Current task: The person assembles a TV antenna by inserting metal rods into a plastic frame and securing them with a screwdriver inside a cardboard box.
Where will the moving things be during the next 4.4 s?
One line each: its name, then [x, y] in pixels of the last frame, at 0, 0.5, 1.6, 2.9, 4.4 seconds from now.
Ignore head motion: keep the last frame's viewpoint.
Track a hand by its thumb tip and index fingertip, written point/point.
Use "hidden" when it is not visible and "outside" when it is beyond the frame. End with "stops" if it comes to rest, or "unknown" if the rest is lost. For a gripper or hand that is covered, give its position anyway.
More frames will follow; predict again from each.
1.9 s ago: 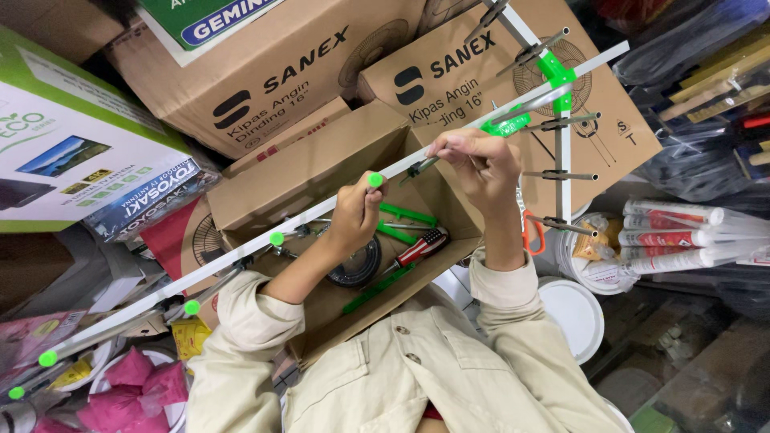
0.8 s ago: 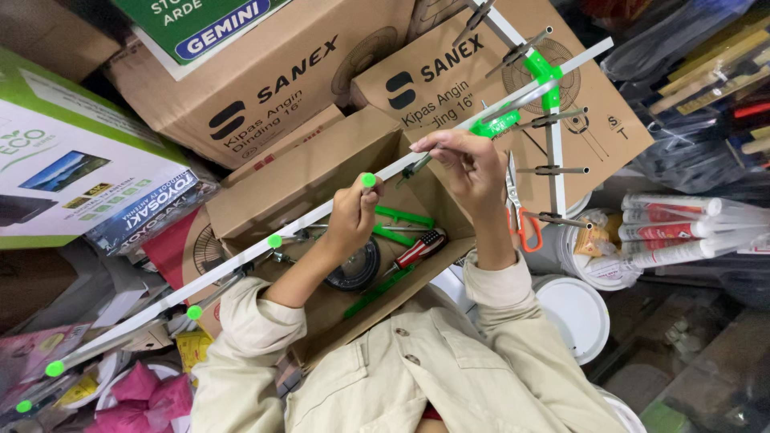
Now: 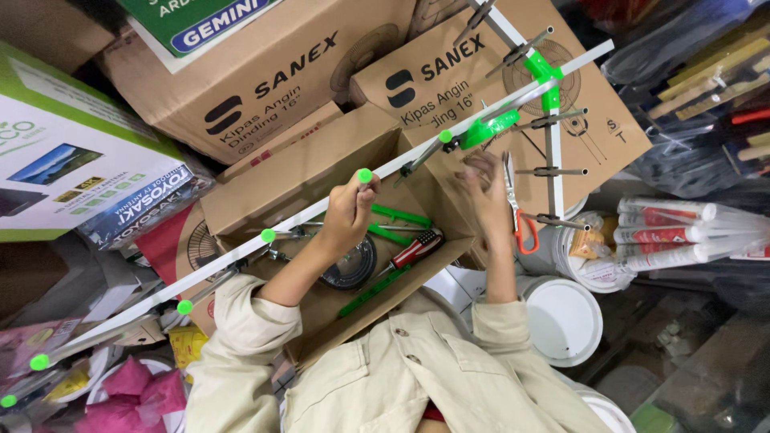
silver TV antenna with green plastic fittings: [410, 156] [409, 155] [435, 182] [404, 193] [384, 208]
left hand: [371, 186]/[377, 186] [361, 183]/[370, 184] [336, 127]/[365, 138] [383, 193]/[327, 153] [402, 220]/[362, 185]
right hand: [469, 173]/[479, 154] [477, 136]/[506, 106] [564, 178]/[581, 168] [505, 164]/[511, 162] [504, 174]/[504, 168]

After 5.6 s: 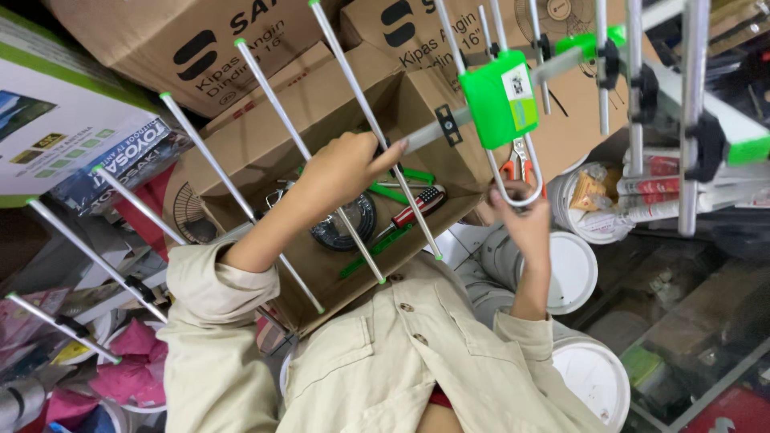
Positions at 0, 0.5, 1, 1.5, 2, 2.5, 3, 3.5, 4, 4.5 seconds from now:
loose aluminum rod: hidden hidden hidden [385, 185] [413, 181] [456, 194] [475, 200] [551, 215] [452, 101] [453, 114]
right hand: [495, 194]/[498, 188] [407, 190]/[403, 179] [402, 189]/[405, 186] [409, 186]/[409, 190] [444, 189]/[437, 182] [504, 228]/[503, 219] [538, 244]/[534, 238] [575, 258]/[565, 253] [485, 196]/[469, 192] [469, 193]/[456, 176]

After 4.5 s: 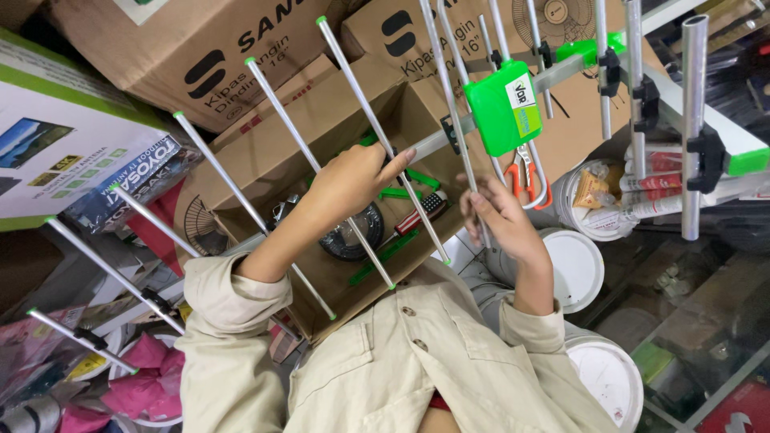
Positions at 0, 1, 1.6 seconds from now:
silver TV antenna with green plastic fittings: [396, 160] [390, 150] [385, 140]
loose aluminum rod: [455, 118] [460, 100] [453, 101]
left hand: [411, 157]/[392, 172] [410, 141]/[390, 70] [464, 108]/[440, 118]
right hand: [473, 195]/[460, 178] [464, 142]/[449, 136] [467, 149]/[444, 155]

